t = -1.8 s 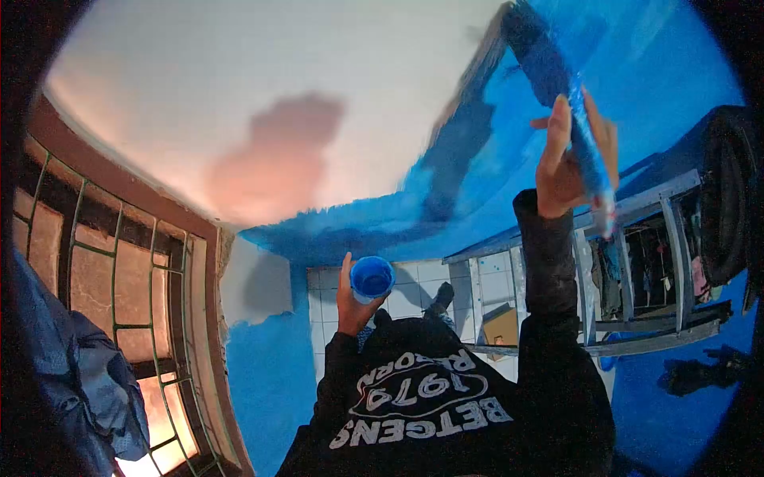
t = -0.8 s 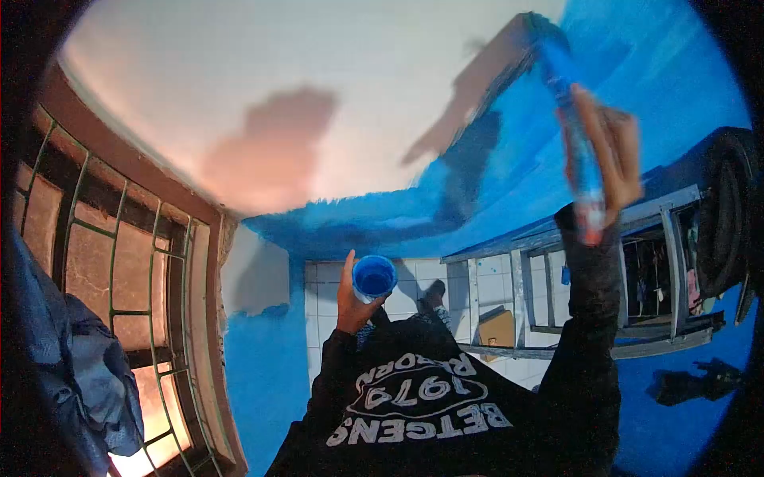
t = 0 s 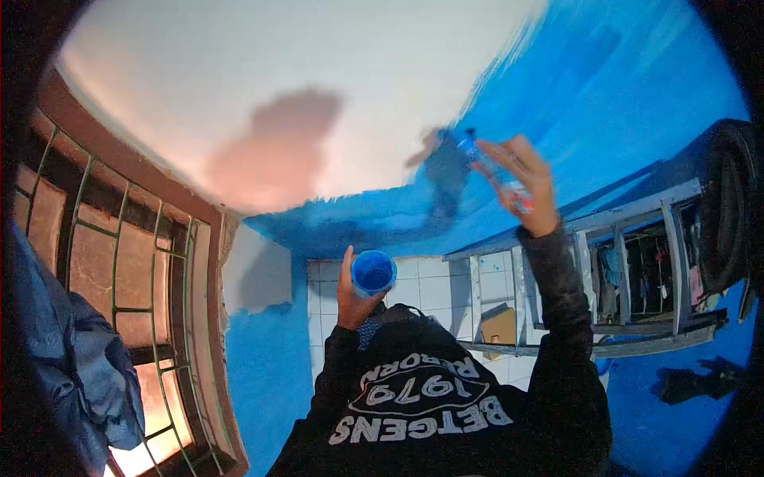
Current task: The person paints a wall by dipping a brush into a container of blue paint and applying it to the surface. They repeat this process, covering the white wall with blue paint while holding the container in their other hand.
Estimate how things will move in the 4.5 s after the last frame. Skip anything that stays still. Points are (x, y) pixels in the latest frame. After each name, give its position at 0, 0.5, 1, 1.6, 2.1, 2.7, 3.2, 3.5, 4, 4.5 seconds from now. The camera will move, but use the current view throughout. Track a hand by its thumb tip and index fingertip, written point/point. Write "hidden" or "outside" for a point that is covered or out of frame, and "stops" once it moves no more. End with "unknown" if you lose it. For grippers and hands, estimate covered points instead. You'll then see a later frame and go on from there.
blue paintbrush: (489, 169) (454, 184) (420, 229) (425, 228) (437, 194) (432, 200) (402, 206) (405, 220) (394, 198) (421, 188)
small cup of blue paint: (372, 273) (369, 275) (362, 278) (365, 282) (354, 287) (352, 285) (358, 285) (355, 289) (349, 295) (339, 287)
left hand: (391, 289)/(348, 249) (387, 291)/(344, 252) (378, 294)/(335, 255) (383, 299)/(340, 261) (372, 302)/(327, 266) (371, 299)/(325, 265) (377, 299)/(330, 262) (373, 302)/(327, 269) (366, 307)/(317, 276) (361, 303)/(313, 266)
right hand: (492, 177)/(482, 142) (463, 200)/(446, 186) (431, 231)/(410, 215) (438, 231)/(420, 208) (439, 209)/(430, 177) (433, 213)/(427, 180) (414, 213)/(393, 194) (413, 230)/(395, 206) (404, 203)/(391, 190) (426, 199)/(418, 177)

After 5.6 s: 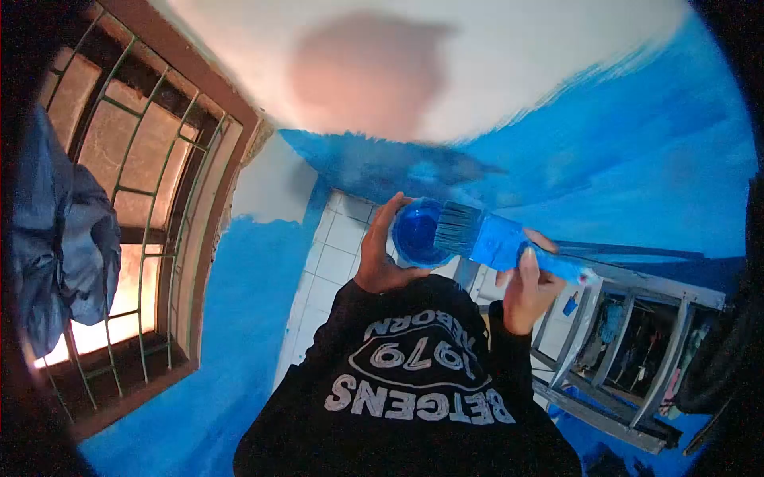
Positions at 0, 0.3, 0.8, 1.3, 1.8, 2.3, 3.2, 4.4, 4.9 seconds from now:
blue paintbrush: (507, 246) (486, 272) (439, 245) (479, 220) (496, 242) (484, 269) (487, 262) (468, 258) (476, 246)
small cup of blue paint: (421, 233) (438, 239) (428, 229) (436, 222) (453, 233) (451, 244) (423, 258) (418, 255) (425, 253)
left hand: (432, 267)/(398, 196) (443, 267)/(408, 207) (435, 254)/(404, 198) (442, 249)/(415, 190) (453, 258)/(427, 195) (455, 275)/(422, 205) (432, 285)/(398, 225) (432, 278)/(394, 228) (439, 272)/(399, 224)
right hand: (524, 252)/(522, 233) (477, 276)/(486, 255) (435, 247)/(433, 226) (461, 223)/(468, 218) (489, 243)/(492, 230) (495, 276)/(479, 261) (499, 264)/(497, 258) (484, 249)/(486, 248) (490, 239)/(489, 239)

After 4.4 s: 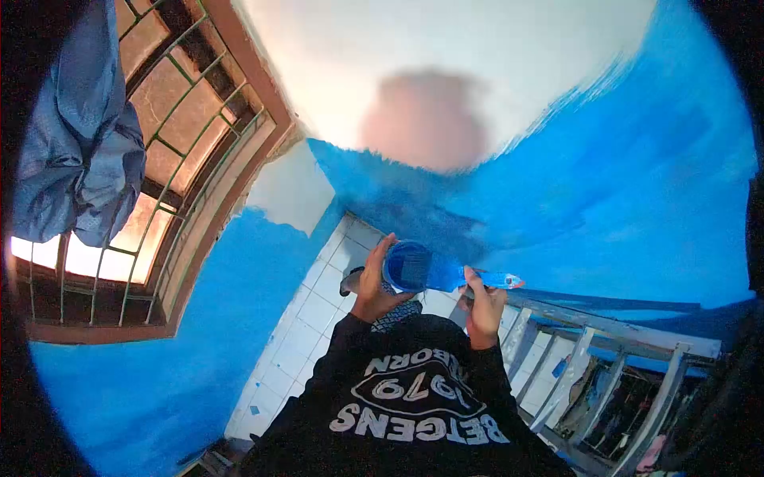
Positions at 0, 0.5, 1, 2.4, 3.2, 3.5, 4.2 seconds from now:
blue paintbrush: (454, 277) (464, 267) (474, 263) (495, 246) (448, 192) (459, 185) (436, 206)
small cup of blue paint: (407, 266) (414, 267) (423, 264) (448, 246) (383, 264) (362, 254) (359, 248)
left hand: (417, 292)/(389, 236) (425, 288)/(395, 234) (435, 288)/(406, 230) (458, 269)/(429, 209) (401, 286)/(361, 236) (377, 278)/(343, 225) (368, 271)/(343, 216)
right hand: (470, 269)/(473, 271) (477, 262)/(478, 263) (486, 260)/(486, 263) (517, 253)/(507, 249) (455, 211)/(446, 182) (470, 196)/(454, 166) (444, 217)/(432, 194)

